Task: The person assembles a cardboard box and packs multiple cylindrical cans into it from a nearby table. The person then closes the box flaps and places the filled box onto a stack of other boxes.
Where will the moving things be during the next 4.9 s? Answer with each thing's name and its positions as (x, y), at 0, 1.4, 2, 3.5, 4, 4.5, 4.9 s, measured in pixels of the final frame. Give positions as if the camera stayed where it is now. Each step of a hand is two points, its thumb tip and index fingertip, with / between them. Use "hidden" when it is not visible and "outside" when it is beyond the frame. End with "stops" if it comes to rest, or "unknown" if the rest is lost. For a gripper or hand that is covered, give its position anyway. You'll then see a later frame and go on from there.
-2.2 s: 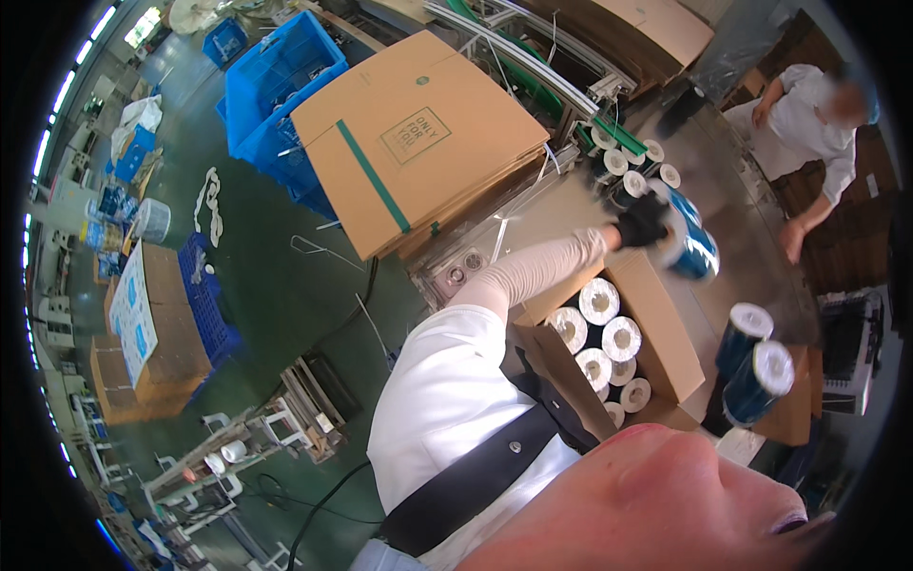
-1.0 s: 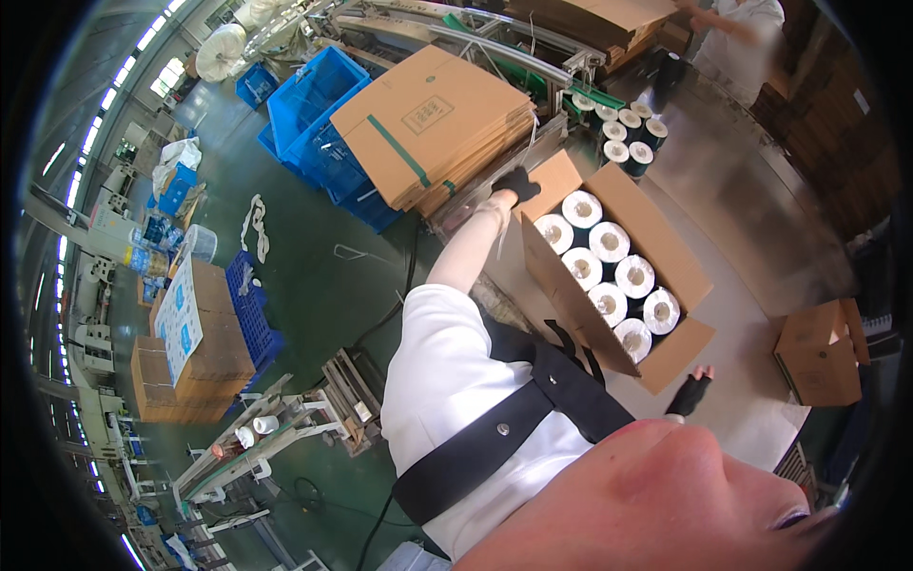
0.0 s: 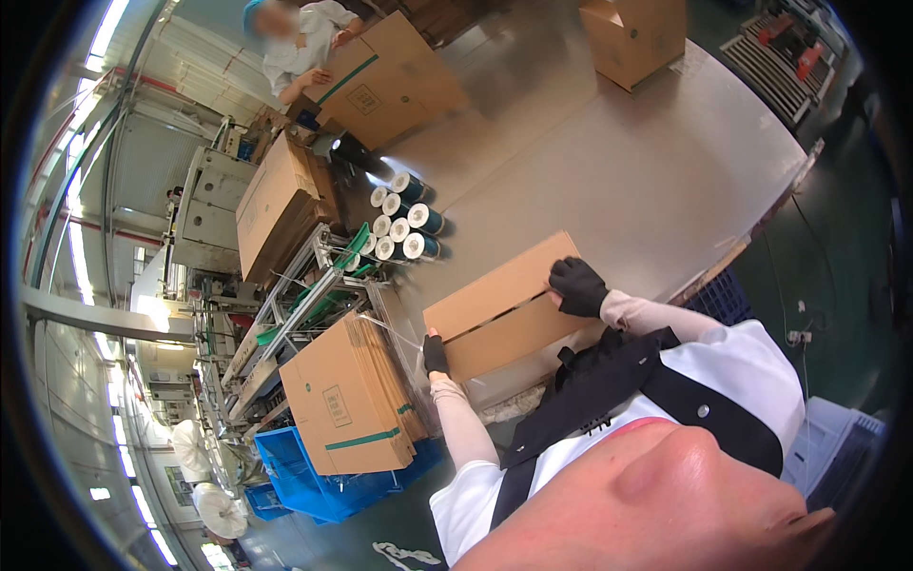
cardboard box: (502, 311) (735, 136) stops
cardboard box: (337, 400) (337, 400) (338, 398) (574, 304) (568, 312) (553, 287) (564, 263)
left hand: (429, 329)/(436, 327) (423, 424)/(410, 426) (398, 443)/(383, 444) (426, 381)/(419, 373) (430, 381)/(415, 381) (476, 352)/(444, 346) (523, 372)/(521, 347)
right hand: (555, 295)/(557, 286) (654, 292)/(666, 284) (576, 336)/(582, 326) (688, 169)/(692, 161) (681, 201)/(683, 157) (646, 208)/(642, 178) (598, 163)/(599, 137)

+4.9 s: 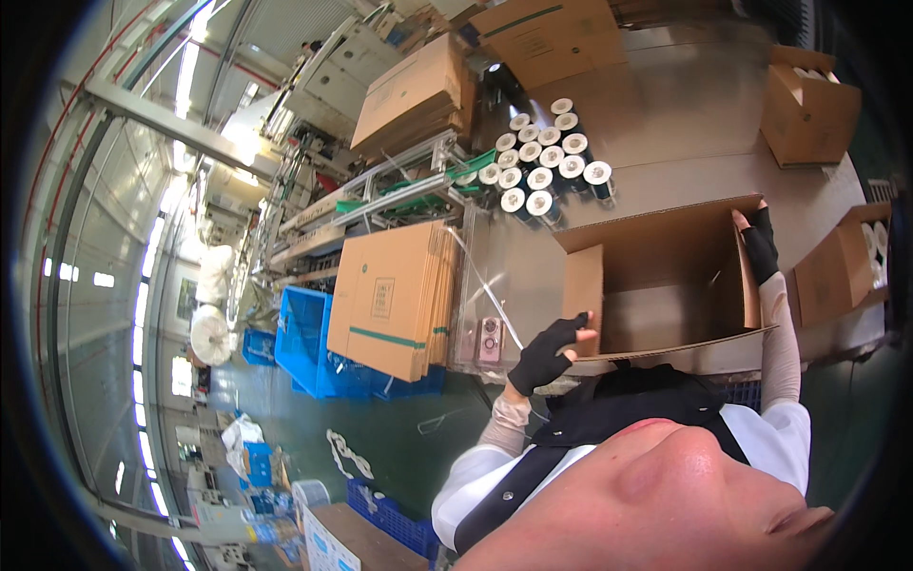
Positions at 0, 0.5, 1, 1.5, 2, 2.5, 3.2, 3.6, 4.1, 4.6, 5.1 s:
cardboard box: (663, 283) (668, 300) (669, 303) (659, 303) (663, 303) (640, 292) (618, 291) (647, 285) (656, 299) (658, 296) (656, 287)
left hand: (582, 355)/(591, 332) (615, 317)/(603, 277) (613, 290)/(584, 259) (572, 288)/(560, 264) (559, 292)/(578, 285) (568, 301)/(563, 294) (535, 317)/(518, 302) (560, 278)/(554, 269) (561, 308)/(557, 305) (579, 298)/(560, 285) (577, 292)/(560, 281)
right hand: (736, 215)/(746, 192) (752, 233)/(750, 232) (747, 286)/(764, 252) (775, 271)/(754, 258) (775, 301)/(768, 302) (679, 292)/(673, 226) (723, 237)/(736, 213) (751, 282)/(746, 273) (758, 300)/(766, 296) (739, 286)/(745, 267) (733, 271)/(738, 253)

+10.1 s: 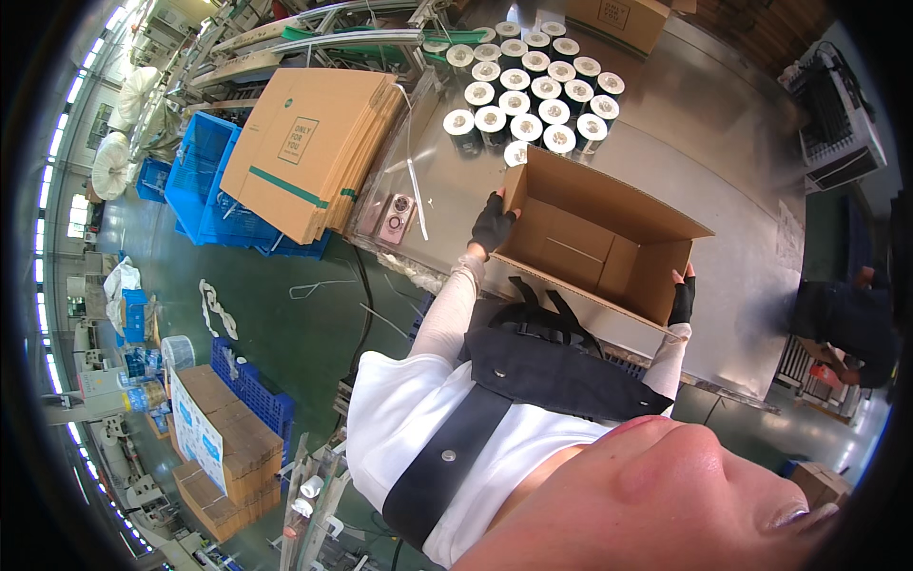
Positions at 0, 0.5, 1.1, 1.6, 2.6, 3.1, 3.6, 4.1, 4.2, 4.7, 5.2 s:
cardboard box: (596, 243) hidden hidden (597, 243) (597, 242) (596, 242) (597, 241) (595, 247) (601, 249) (582, 272) (581, 257)

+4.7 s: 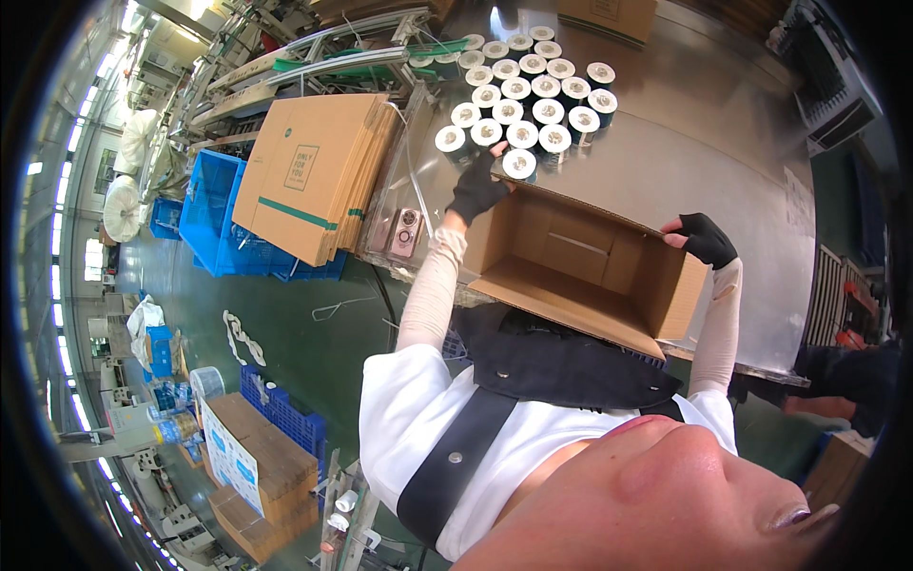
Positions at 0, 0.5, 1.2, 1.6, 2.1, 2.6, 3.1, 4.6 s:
cardboard box: (582, 264) (583, 249) (560, 268) (550, 263) (577, 251) stops
pair of blue wrapped rolls: (521, 151) (521, 151) (521, 151) (521, 151) (526, 146) (523, 164) (569, 175) (530, 221)
pair of blue wrapped rolls: hidden hidden hidden hidden (576, 150) (584, 152) (654, 128) (563, 231)
pair of blue wrapped rolls: hidden hidden hidden hidden hidden hidden (538, 89) (533, 119)
left hand: (514, 180)/(504, 146) (516, 212)/(519, 185) (526, 209)/(511, 205) (530, 181)/(523, 193) (539, 170)/(542, 168) (530, 176)/(532, 168) (552, 192)/(562, 176) (492, 127)/(497, 125)
right hand: (670, 240)/(668, 229) (650, 230)/(647, 208) (621, 239)/(613, 222) (589, 190)/(603, 207) (572, 166)/(580, 148) (586, 152)/(598, 147) (674, 129)/(664, 118) (527, 133)/(537, 123)

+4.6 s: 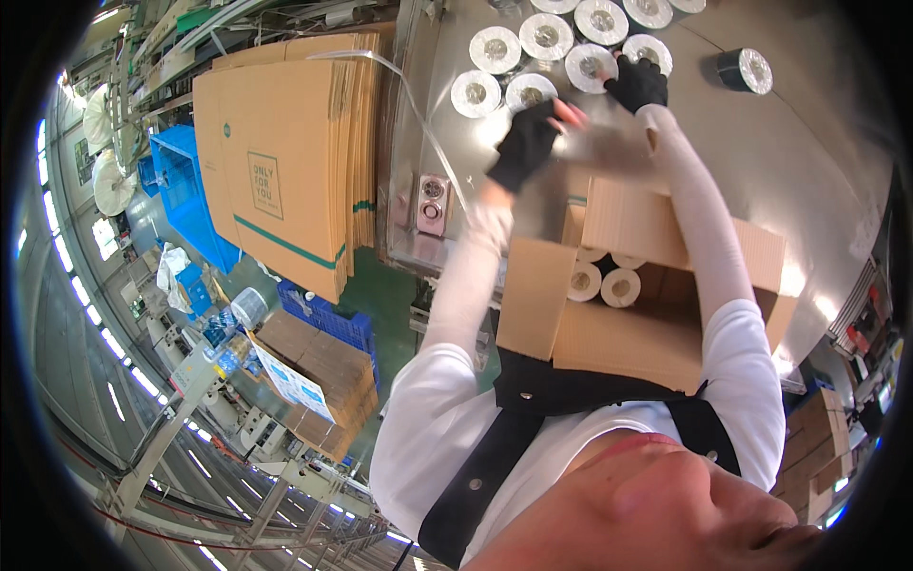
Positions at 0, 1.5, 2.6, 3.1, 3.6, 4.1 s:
pair of blue wrapped rolls: (519, 113) (678, 322) (678, 299) stops
pair of blue wrapped rolls: (618, 64) (708, 416) hidden hidden (693, 352) (693, 352)
pair of blue wrapped rolls: hidden hidden (514, 130) (563, 93) (520, 185) (581, 282)
pair of blue wrapped rolls: hidden (724, 149) (646, 43) (678, 117) (738, 381) (635, 302)
left hand: (567, 129)/(577, 124) (674, 314)/(683, 305) (513, 126)/(495, 108) (574, 96)/(574, 89) (475, 228)/(458, 193) (587, 296)/(599, 287)
right hand: (602, 78)/(617, 57) (718, 420)/(731, 398) (649, 50)/(660, 24) (697, 125)/(690, 99) (758, 388)/(770, 347) (619, 308)/(624, 288)

